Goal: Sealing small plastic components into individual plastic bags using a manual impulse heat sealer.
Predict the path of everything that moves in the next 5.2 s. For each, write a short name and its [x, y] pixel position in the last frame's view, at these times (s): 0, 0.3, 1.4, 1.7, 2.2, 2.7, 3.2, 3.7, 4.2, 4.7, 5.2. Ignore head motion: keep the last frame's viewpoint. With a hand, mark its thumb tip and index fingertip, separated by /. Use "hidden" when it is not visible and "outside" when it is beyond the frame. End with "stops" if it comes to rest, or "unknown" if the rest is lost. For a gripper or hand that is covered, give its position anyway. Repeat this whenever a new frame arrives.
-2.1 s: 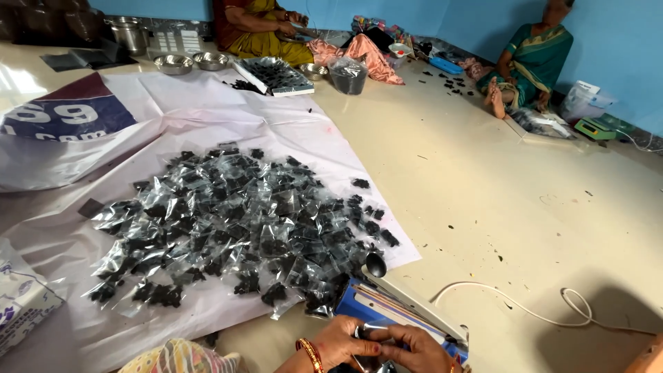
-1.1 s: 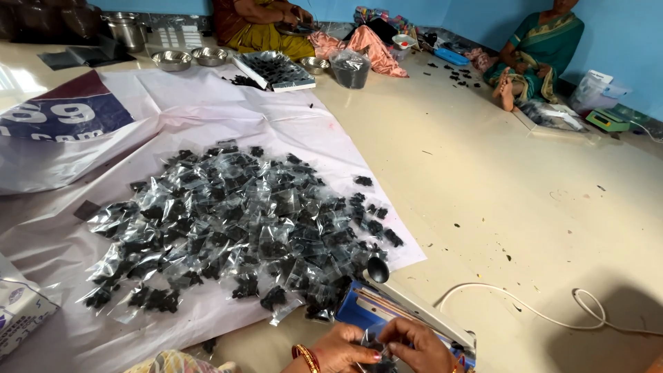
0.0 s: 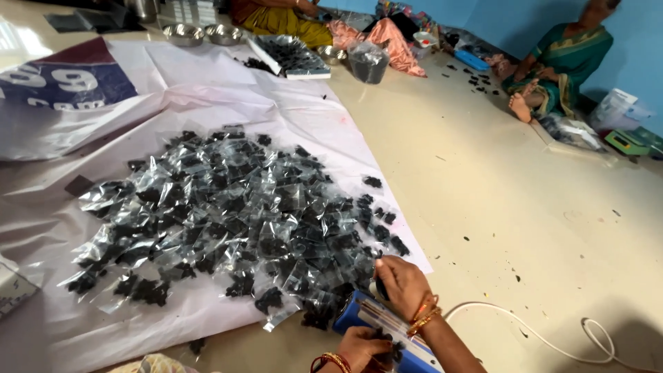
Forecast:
blue heat sealer's lever arm with black knob: [406, 316] [418, 310] [388, 328] [406, 317] [424, 326] stops
small clear bag of black parts: [392, 347] [393, 348] [389, 347] [391, 342] [382, 370] hidden hidden hidden hidden hidden hidden
left hand: [390, 342]/[388, 345] [390, 338]/[389, 340] [391, 327]/[393, 337] [389, 330]/[389, 336] [385, 364]/[380, 360] [289, 269]/[272, 251] outside/[387, 354] [386, 361]/[389, 354] [385, 360]/[389, 354] [386, 366]/[384, 361] [385, 347]/[385, 342]
right hand: [382, 260]/[382, 275] [393, 255]/[398, 275] [356, 271]/[367, 283] [379, 263]/[378, 270] [389, 352]/[386, 351] outside/[391, 369] [409, 369]/[409, 355] outside/[395, 363] [399, 372]/[390, 350] [397, 367]/[387, 351] [423, 297]/[424, 293]

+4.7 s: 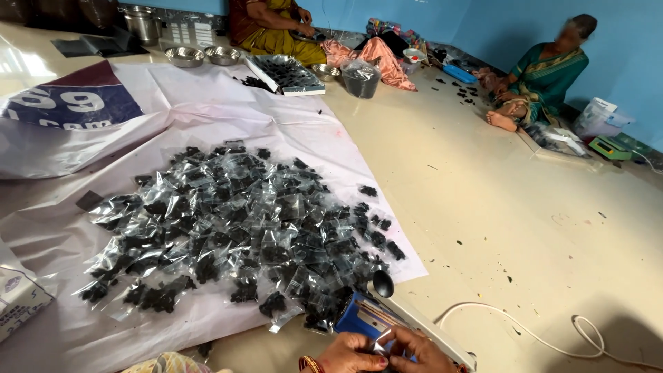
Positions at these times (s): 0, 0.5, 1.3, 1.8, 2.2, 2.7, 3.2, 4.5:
blue heat sealer's lever arm with black knob: [415, 322] [415, 322] [415, 322] [410, 316] [379, 325] [379, 328] [415, 322] [415, 322]
small clear bag of black parts: [381, 352] [382, 348] [384, 352] [391, 350] [384, 355] [379, 357] [381, 353] [369, 341]
left hand: [381, 361]/[379, 358] [380, 346]/[379, 342] [384, 335]/[382, 339] [385, 340]/[385, 343] [382, 345]/[380, 345] [379, 344]/[379, 342] [380, 364]/[380, 360] [371, 344]/[371, 343]
right hand: [391, 362]/[382, 347] [414, 295]/[415, 291] [394, 353]/[397, 327] [389, 270]/[388, 268] [350, 275]/[357, 283] [348, 276]/[353, 283] [398, 341]/[402, 333] [416, 329]/[416, 326]

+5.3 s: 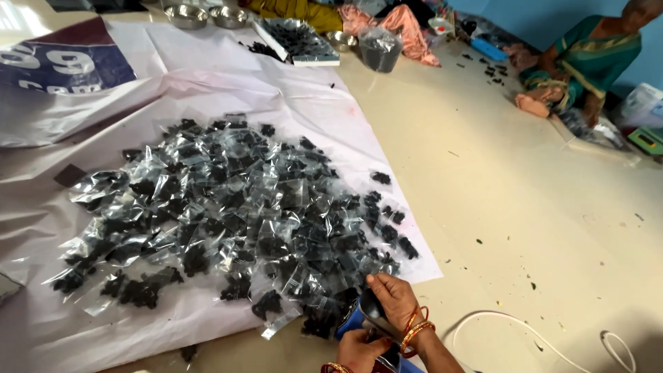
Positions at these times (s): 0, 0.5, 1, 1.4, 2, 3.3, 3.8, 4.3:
blue heat sealer's lever arm with black knob: [394, 337] [398, 334] [433, 337] [433, 337] [433, 337] [433, 337] [433, 337] [413, 345]
small clear bag of black parts: [387, 357] [385, 352] [332, 291] [317, 304] hidden hidden hidden hidden
small clear bag of black parts: hidden hidden hidden hidden outside outside outside [393, 367]
left hand: [387, 340]/[386, 339] [382, 343]/[381, 337] [321, 302]/[319, 303] [313, 330]/[310, 325] [362, 359]/[363, 360] outside [389, 372]/[385, 364] [393, 355]/[390, 353]
right hand: [369, 278]/[381, 294] [377, 284]/[382, 289] outside/[414, 370] outside outside outside [440, 355]/[443, 347] [376, 272]/[379, 289]

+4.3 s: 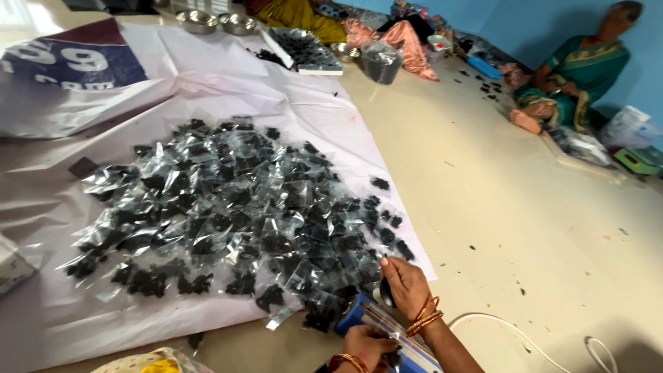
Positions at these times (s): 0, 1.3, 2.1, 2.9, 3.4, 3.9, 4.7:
blue heat sealer's lever arm with black knob: [414, 327] [396, 331] [436, 325] stops
small clear bag of black parts: [394, 352] [389, 355] [367, 366] hidden hidden hidden hidden
left hand: [394, 341]/[391, 340] [391, 337]/[390, 342] [373, 336]/[369, 336] [364, 330]/[358, 326] [391, 341]/[388, 339] [389, 328]/[389, 337] [394, 339]/[393, 340]
right hand: [383, 260]/[385, 277] [368, 268]/[370, 284] [382, 352]/[382, 353] [394, 354]/[400, 347] [417, 341]/[419, 335] [420, 338]/[420, 333] [405, 352]/[401, 340]

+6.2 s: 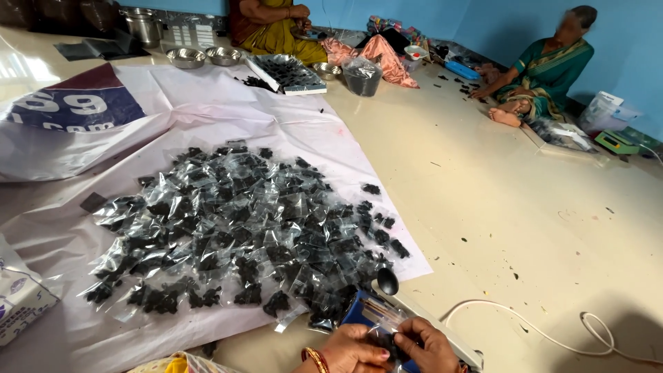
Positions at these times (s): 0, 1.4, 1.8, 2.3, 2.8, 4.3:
blue heat sealer's lever arm with black knob: [423, 317] [423, 317] [423, 317] [423, 317] [423, 317] [400, 321]
right hand: [397, 338]/[398, 335] [389, 337]/[390, 337] [389, 339]/[387, 339] [400, 335]/[410, 316] [412, 287]/[413, 278] [374, 266]/[373, 273]

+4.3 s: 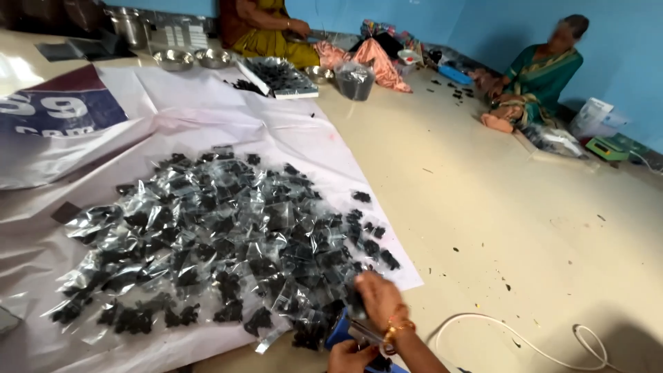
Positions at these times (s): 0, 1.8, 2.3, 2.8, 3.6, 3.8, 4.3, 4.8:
blue heat sealer's lever arm with black knob: [392, 337] [417, 338] [417, 338] [417, 338] [417, 338] [417, 338] [417, 338] [380, 346]
small clear bag of black parts: [375, 357] [286, 288] hidden hidden hidden hidden hidden hidden
small clear bag of black parts: hidden hidden outside outside [379, 371] [381, 369] stops
left hand: [376, 347]/[374, 345] [276, 275]/[280, 275] [282, 279]/[240, 262] outside [376, 357]/[381, 361] [364, 352]/[362, 360] [373, 351]/[372, 352] [375, 345]/[376, 349]

